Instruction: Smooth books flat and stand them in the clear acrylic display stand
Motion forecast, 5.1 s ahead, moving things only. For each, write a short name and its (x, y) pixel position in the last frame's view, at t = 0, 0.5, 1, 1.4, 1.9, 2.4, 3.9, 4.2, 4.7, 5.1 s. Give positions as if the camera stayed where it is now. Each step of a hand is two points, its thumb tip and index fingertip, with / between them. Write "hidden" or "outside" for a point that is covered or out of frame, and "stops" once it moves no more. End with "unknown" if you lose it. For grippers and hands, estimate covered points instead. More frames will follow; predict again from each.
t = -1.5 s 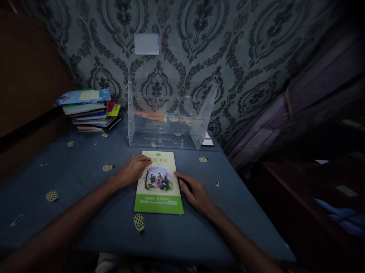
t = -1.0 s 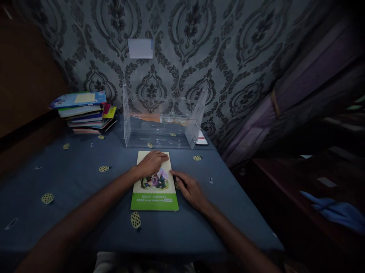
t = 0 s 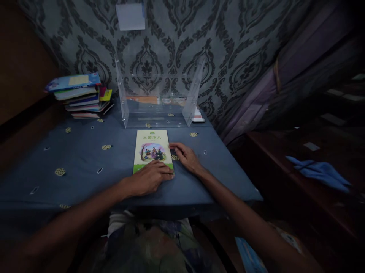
green and cream paperback book: (153, 153) (152, 152) (152, 153) (152, 153) (152, 153) (153, 154) (154, 154) (152, 155) (142, 157) (140, 157)
left hand: (161, 179)/(176, 180) (158, 182)/(175, 179) (126, 184)/(144, 178) (126, 183)/(143, 178) (128, 181)/(143, 177) (129, 180)/(143, 175) (140, 139)/(146, 135) (141, 137)/(147, 135) (155, 146)/(151, 141) (160, 154)/(156, 147)
right hand: (175, 148)/(168, 145) (175, 173)/(166, 165) (175, 177)/(167, 167) (143, 192)/(134, 173) (137, 154)/(134, 143) (155, 141)/(155, 130) (164, 141)/(161, 135) (166, 138)/(162, 135) (162, 140)/(157, 138) (168, 137)/(163, 135)

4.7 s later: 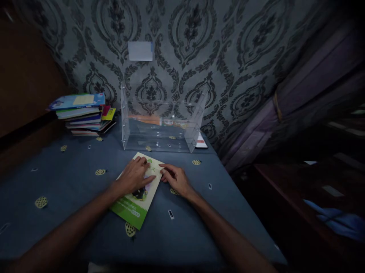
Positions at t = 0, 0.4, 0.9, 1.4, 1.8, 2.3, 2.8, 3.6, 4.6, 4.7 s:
green and cream paperback book: (137, 189) (135, 188) (135, 188) (135, 188) (135, 188) (141, 180) stops
left hand: (153, 176)/(150, 168) (158, 186)/(154, 177) (155, 178)/(152, 182) (154, 176)/(151, 182) (158, 184)/(154, 181) (154, 173)/(155, 169) (137, 214)/(144, 197) (139, 209)/(141, 203) (131, 160)/(135, 154) (131, 160)/(135, 155)
right hand: (161, 170)/(156, 166) (168, 166)/(162, 163) (172, 164)/(167, 158) (172, 164)/(166, 158) (165, 171)/(157, 167) (158, 168)/(153, 162) (157, 172)/(152, 167) (155, 192)/(150, 187) (152, 166)/(150, 156) (153, 164)/(151, 155)

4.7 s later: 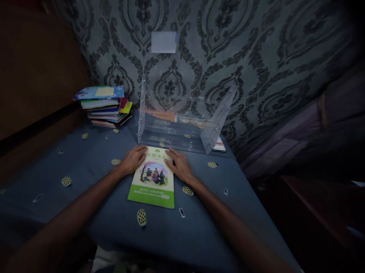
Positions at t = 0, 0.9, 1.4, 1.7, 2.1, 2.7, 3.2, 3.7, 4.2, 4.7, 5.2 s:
green and cream paperback book: (153, 175) (149, 183) (147, 184) (147, 183) (148, 185) (147, 184) (147, 182) (147, 181) (158, 171) (166, 183) (166, 184)
left hand: (145, 154)/(148, 149) (146, 155)/(150, 152) (169, 192)/(163, 176) (163, 189)/(161, 181) (162, 184)/(158, 187) (165, 187)/(160, 187) (156, 184)/(156, 170) (151, 162)/(149, 152) (163, 139)/(163, 134) (142, 206)/(156, 197) (146, 180)/(154, 170)
right hand: (165, 160)/(164, 151) (174, 156)/(170, 154) (176, 156)/(171, 154) (178, 159)/(173, 157) (180, 164)/(176, 159) (180, 163)/(175, 158) (177, 165)/(174, 161) (171, 170)/(171, 161) (185, 157)/(179, 156) (186, 201)/(178, 192) (185, 196)/(175, 190)

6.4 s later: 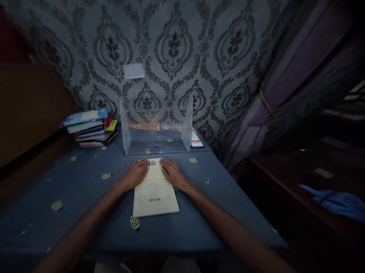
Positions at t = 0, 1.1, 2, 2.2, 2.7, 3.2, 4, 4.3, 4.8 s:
green and cream paperback book: (155, 186) (154, 186) (153, 188) (152, 189) (153, 181) stops
left hand: (147, 170)/(150, 163) (163, 168)/(167, 161) (164, 172)/(169, 167) (164, 171)/(170, 167) (162, 165)/(168, 161) (165, 177)/(171, 172) (165, 196)/(175, 190) (166, 202)/(175, 196) (164, 211)/(173, 201)
right hand: (163, 169)/(157, 162) (165, 178)/(162, 168) (169, 212)/(166, 190) (171, 218)/(166, 193) (170, 204)/(165, 185) (169, 203)/(164, 187) (170, 203)/(169, 206) (174, 210)/(167, 205) (176, 213)/(167, 203)

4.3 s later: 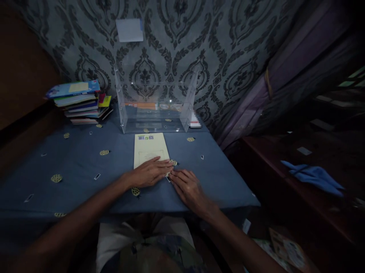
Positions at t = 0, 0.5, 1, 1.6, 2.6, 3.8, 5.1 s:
left hand: (165, 174)/(174, 170) (163, 182)/(172, 173) (150, 194)/(156, 179) (141, 193)/(147, 179) (143, 191)/(148, 176) (141, 165)/(144, 160) (139, 143)/(142, 138)
right hand: (173, 180)/(166, 177) (175, 183)/(167, 175) (175, 182)/(167, 176) (144, 189)/(136, 175) (136, 142)/(133, 139) (160, 142)/(158, 136) (160, 143)/(157, 137)

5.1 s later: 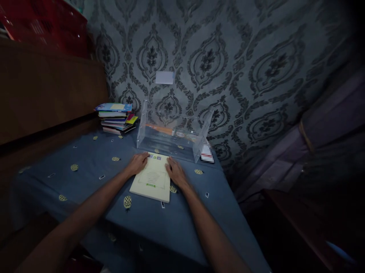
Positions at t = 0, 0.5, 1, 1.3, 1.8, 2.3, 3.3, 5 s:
left hand: (146, 159)/(151, 156) (148, 159)/(152, 156) (147, 159)/(152, 155) (148, 160)/(152, 155) (150, 161)/(155, 156) (157, 162)/(168, 160) (165, 163)/(172, 160) (165, 172)/(173, 159)
right hand: (166, 165)/(165, 159) (166, 165)/(164, 159) (166, 165)/(165, 160) (167, 165)/(166, 159) (167, 166)/(165, 161) (167, 168)/(166, 160) (167, 176)/(164, 167) (169, 201)/(162, 187)

